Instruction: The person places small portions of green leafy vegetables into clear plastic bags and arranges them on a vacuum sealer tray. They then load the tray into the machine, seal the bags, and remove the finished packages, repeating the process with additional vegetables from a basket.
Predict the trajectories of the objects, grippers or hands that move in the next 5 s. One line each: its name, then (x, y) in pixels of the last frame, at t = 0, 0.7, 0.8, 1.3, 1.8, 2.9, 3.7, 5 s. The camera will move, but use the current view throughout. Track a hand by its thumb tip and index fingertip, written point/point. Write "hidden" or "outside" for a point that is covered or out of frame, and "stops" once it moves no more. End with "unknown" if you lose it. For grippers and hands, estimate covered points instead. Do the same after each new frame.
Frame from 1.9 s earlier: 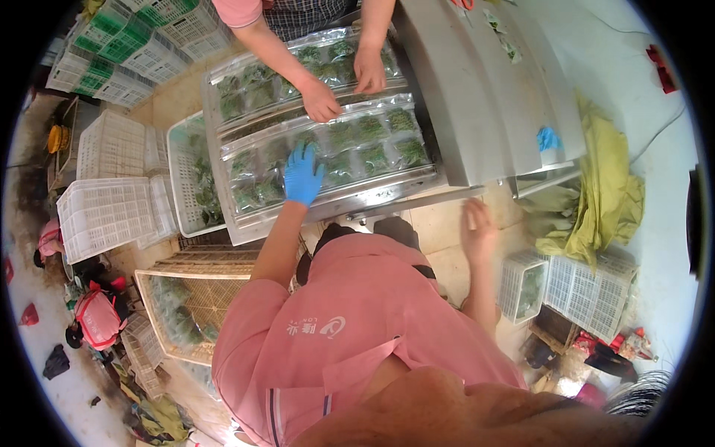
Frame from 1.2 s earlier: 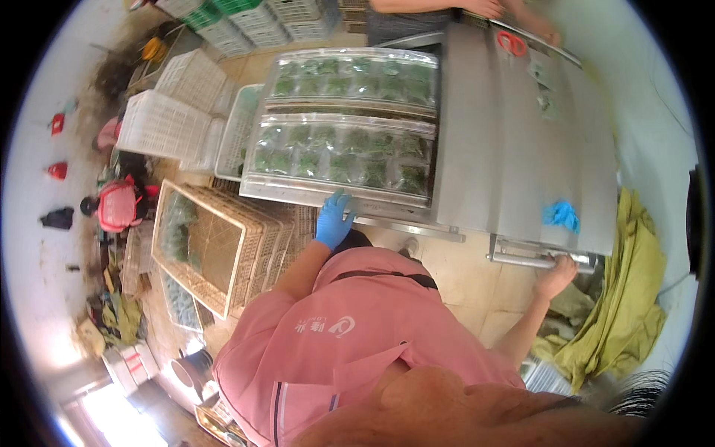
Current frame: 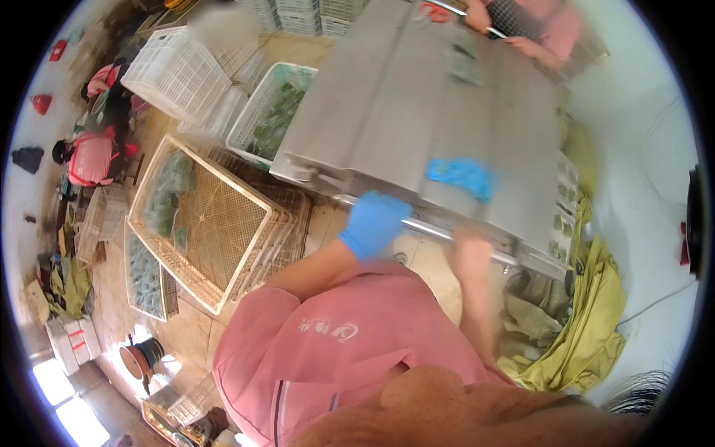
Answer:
steel vacuum sealer lid: (430, 117) (397, 123) (404, 124) stops
bunch of sealed vegetable packets: (562, 229) (562, 229) (562, 229) (562, 229) (547, 227) (567, 235) (564, 243) (572, 237)
left hand: (403, 231)/(405, 216) (342, 217)/(338, 208) (360, 216)/(357, 202) (505, 254)/(507, 229) (509, 214)/(508, 181) (549, 237)/(542, 210) (555, 254)/(556, 234) (573, 245)/(580, 227)
right hand: (451, 240)/(454, 232) (371, 235)/(376, 225) (377, 234)/(382, 221) (499, 302)/(504, 297) (514, 318)/(516, 317) (562, 243)/(574, 231) (561, 249)/(566, 234) (566, 253)/(574, 250)

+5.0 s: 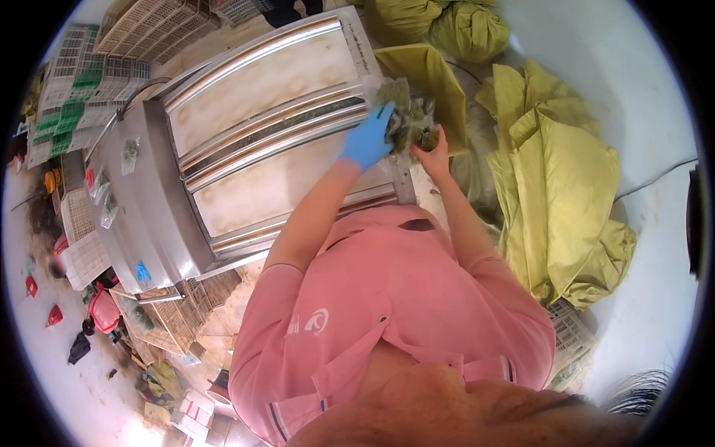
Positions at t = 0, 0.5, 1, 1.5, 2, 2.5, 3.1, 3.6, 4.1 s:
bunch of sealed vegetable packets: (407, 117) (411, 100) hidden hidden hidden hidden hidden hidden hidden
small clear bag of greens: hidden hidden hidden hidden hidden hidden hidden (304, 167) (362, 166)
left hand: (391, 145)/(390, 105) (360, 177)/(353, 165) (349, 190)/(343, 180) (285, 135)/(284, 121) (287, 144)/(285, 132) (310, 188)/(294, 174) (306, 174)/(295, 170) (316, 184)/(324, 183) (345, 178)/(349, 175)
right hand: (410, 148)/(440, 127) (399, 123)/(405, 113) (379, 101)/(382, 90) (394, 137)/(391, 135) (389, 144)/(386, 143) (372, 150)/(369, 150) (333, 127)/(325, 139) (323, 140)/(322, 147) (382, 173)/(379, 174)

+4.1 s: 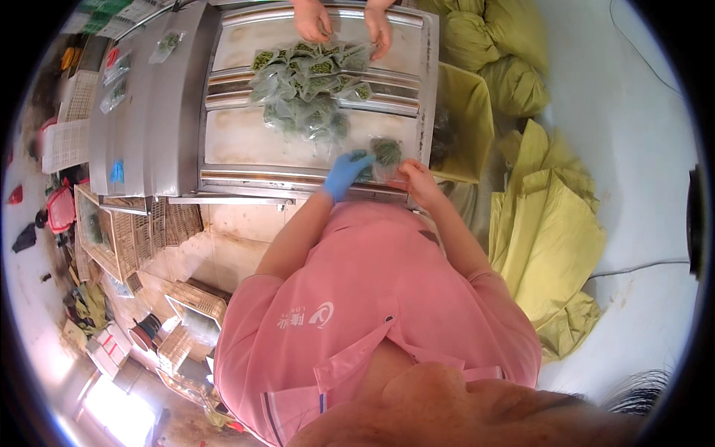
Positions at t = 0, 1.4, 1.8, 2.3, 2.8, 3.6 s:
left hand: (367, 157)/(370, 156) (372, 177)/(370, 162) (371, 179)/(369, 166) (370, 172)/(367, 162) (368, 170)/(366, 158) (351, 184)/(342, 163)
right hand: (402, 167)/(398, 167) (406, 189)/(406, 190) (406, 187)/(403, 195) (404, 192)/(400, 200) (402, 192)/(399, 201) (350, 142)/(349, 146)

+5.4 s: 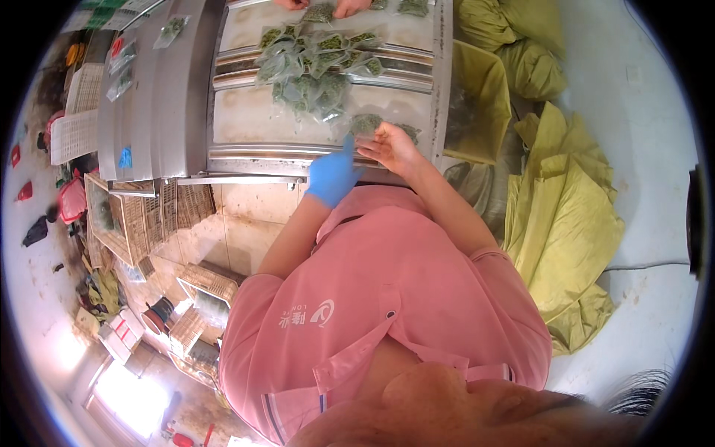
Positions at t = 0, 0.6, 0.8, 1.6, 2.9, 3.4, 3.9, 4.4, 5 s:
small clear bag of greens: hidden hidden hidden hidden (328, 110) (318, 117) (319, 119) (321, 122) (317, 131)
left hand: (361, 168)/(349, 136) (338, 162)/(331, 161) (342, 144)/(346, 144) (339, 137)/(342, 123) (324, 122)/(325, 122) (312, 127)/(316, 128) (312, 129)/(316, 128) (310, 131)/(311, 125) (299, 145)/(300, 136)
right hand: (376, 129)/(374, 132) (379, 134)/(380, 138) (382, 140)/(387, 144) (376, 166)/(379, 156) (361, 117)/(358, 125) (338, 143)/(345, 136) (335, 160)/(345, 157) (345, 137)/(353, 137) (339, 169)/(341, 163)

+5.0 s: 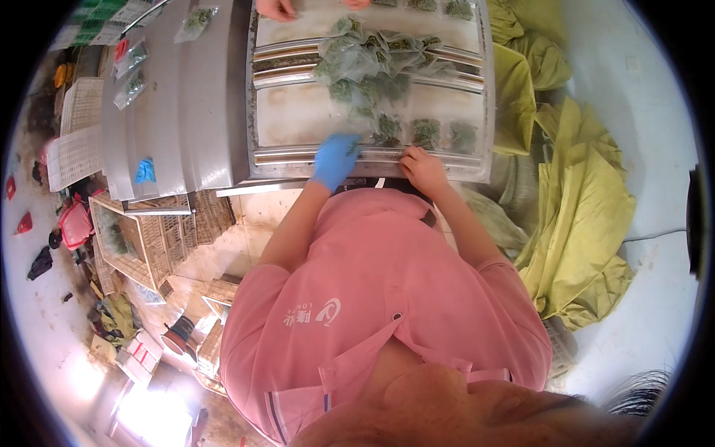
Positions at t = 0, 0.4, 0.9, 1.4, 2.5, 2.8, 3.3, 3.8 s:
small clear bag of greens: (360, 112) (362, 121) (354, 122) (347, 130) stops
left hand: (357, 146)/(355, 136) (346, 118)/(346, 116) (336, 126)/(335, 120) (332, 136)/(330, 129) (333, 135)/(333, 131) (332, 132)/(331, 127) (329, 133)/(329, 128) (327, 135)/(328, 130)
right hand: (402, 168)/(403, 162) (380, 122)/(378, 129) (372, 137)/(376, 133) (368, 162)/(367, 147) (367, 140)/(368, 141) (365, 130)/(371, 129) (364, 133)/(370, 132) (365, 141)/(370, 137)

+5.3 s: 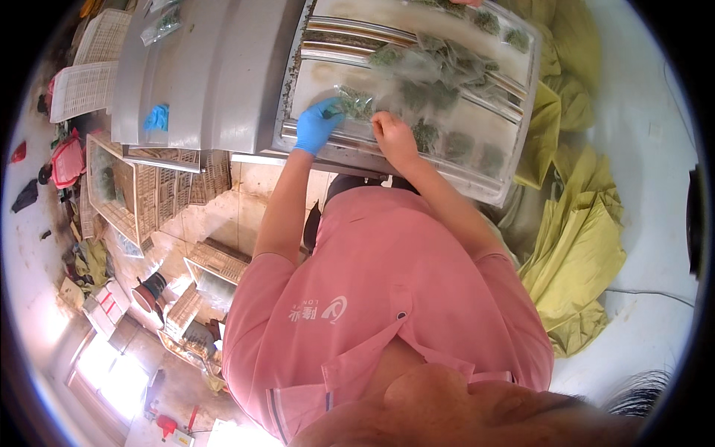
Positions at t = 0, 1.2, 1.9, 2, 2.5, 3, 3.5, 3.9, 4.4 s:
small clear bag of greens: hidden (413, 97) (389, 112) (382, 115) (324, 94) (316, 103) stops
small clear bag of greens: hidden hidden hidden hidden hidden hidden (415, 64) (415, 63) (356, 127)
left hand: (342, 118)/(339, 103) (373, 100)/(367, 94) (362, 118)/(358, 110) (353, 116)/(355, 110) (303, 102)/(306, 83) (295, 109)/(302, 90) (321, 144)/(324, 133) (322, 149)/(323, 138) (342, 122)/(337, 111)
right hand: (374, 126)/(378, 119) (418, 130)/(413, 132) (397, 126)/(396, 129) (391, 129)/(390, 132) (340, 123)/(347, 121) (341, 125)/(333, 116) (372, 126)/(371, 119) (420, 83)/(422, 72) (360, 106)/(359, 91)

